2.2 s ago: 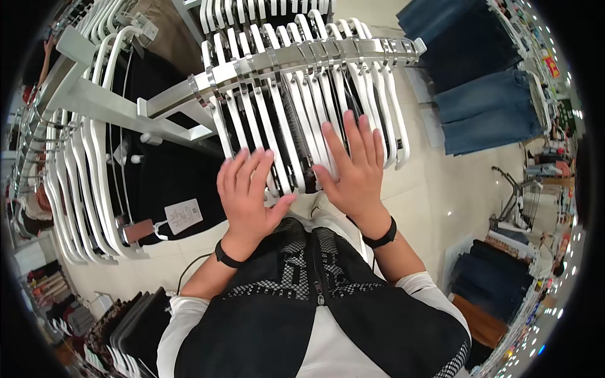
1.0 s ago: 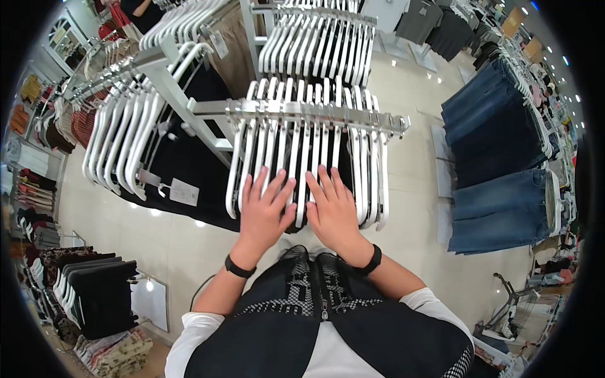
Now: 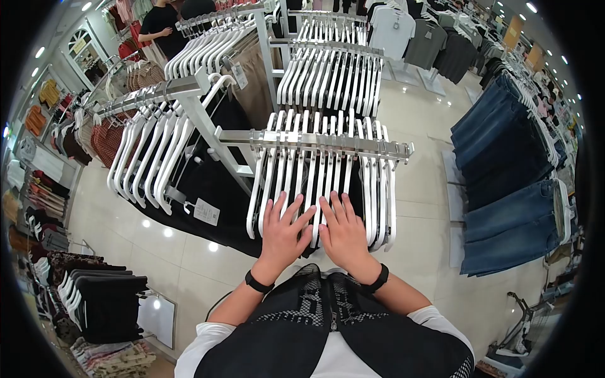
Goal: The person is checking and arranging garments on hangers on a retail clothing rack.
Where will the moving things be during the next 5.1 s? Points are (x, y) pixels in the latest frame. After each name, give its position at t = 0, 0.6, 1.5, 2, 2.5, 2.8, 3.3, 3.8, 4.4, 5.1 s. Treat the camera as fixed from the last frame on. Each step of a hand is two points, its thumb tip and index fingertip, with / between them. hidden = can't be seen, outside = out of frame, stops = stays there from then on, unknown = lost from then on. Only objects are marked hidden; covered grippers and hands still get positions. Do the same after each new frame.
left hand: (309, 228)/(314, 209) (309, 229)/(314, 210) (309, 230)/(313, 212) (306, 233)/(312, 219) (310, 275)/(308, 281) (311, 285)/(311, 286) (317, 284)/(315, 283) (317, 285)/(318, 286) (316, 285)/(321, 286) (309, 283)/(315, 284)

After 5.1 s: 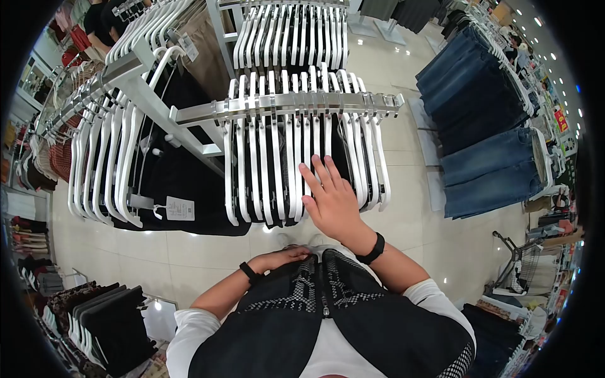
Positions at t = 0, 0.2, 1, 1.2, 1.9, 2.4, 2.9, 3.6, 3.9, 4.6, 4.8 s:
left hand: (305, 257)/(311, 255) (306, 258)/(312, 256) (313, 252)/(321, 249) (316, 250)/(324, 244) (326, 244)/(333, 242) (326, 245)/(333, 243) (320, 250)/(327, 243) (309, 254)/(318, 249) (305, 259)/(313, 256) (358, 252)/(360, 251) (389, 246)/(390, 246)

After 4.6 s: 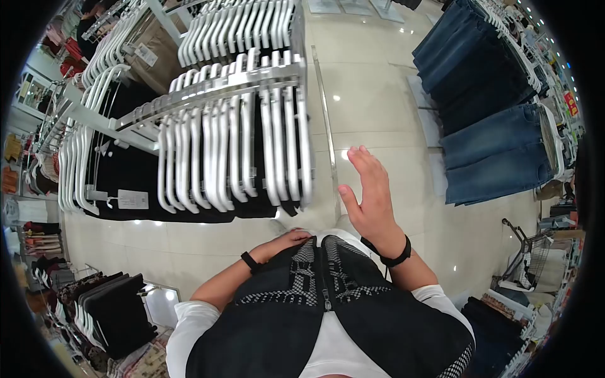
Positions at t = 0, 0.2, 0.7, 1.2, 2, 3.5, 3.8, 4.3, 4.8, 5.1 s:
black pants on white hanger: (292, 146) (292, 146) (292, 146) (292, 146) (292, 146) (283, 99) (304, 67) (321, 38) (335, 42) (335, 57)
left hand: (308, 244)/(314, 243) (347, 239)/(351, 239) (375, 218)/(376, 222) (350, 162)/(352, 164) (351, 121)/(354, 121) (303, 120)/(288, 120) (305, 121)/(295, 123) (325, 100)/(319, 94) (345, 36)/(335, 33) (349, 46)/(348, 55)
right hand: (344, 187)/(352, 153) (403, 178)/(410, 151) (419, 154)/(420, 131) (378, 84)/(373, 66) (316, 43)/(301, 37) (303, 44)/(300, 33) (322, 24)/(321, 15) (334, 0)/outside (344, 7)/outside (333, 10)/(329, 7)

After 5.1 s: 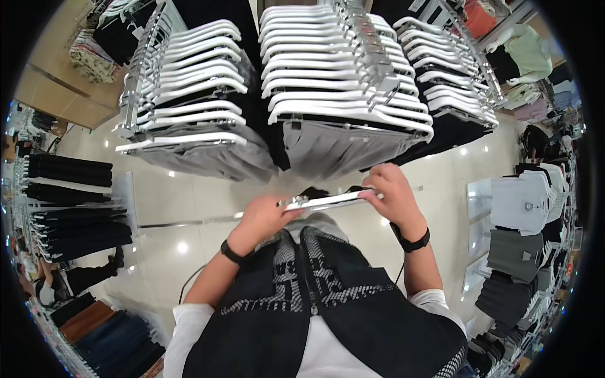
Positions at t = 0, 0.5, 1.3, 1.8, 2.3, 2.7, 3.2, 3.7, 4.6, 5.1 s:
black pants on white hanger: (317, 200) (278, 191) (283, 192) (276, 203) (231, 193) (202, 187) (204, 204) (200, 203) (246, 219) (229, 216)
gray pants on white hanger: (344, 146) (341, 142) (339, 144) (336, 141) (352, 160) (330, 169) (294, 196) (324, 227) (316, 197) (345, 183)
left hand: (299, 215)/(286, 213) (250, 209)/(239, 214) (257, 208)/(246, 211) (258, 215)/(248, 216) (187, 205)/(181, 208) (150, 200)/(144, 204) (168, 209)/(158, 211) (160, 210)/(155, 212) (211, 230)/(202, 233) (187, 242)/(182, 246)
right hand: (364, 190)/(371, 182) (407, 118)/(413, 115) (406, 117)/(419, 108) (403, 123)/(409, 115) (421, 160)/(426, 157) (402, 172)/(408, 171) (361, 209)/(365, 213) (376, 252)/(381, 254) (358, 208)/(362, 206) (401, 194)/(405, 194)

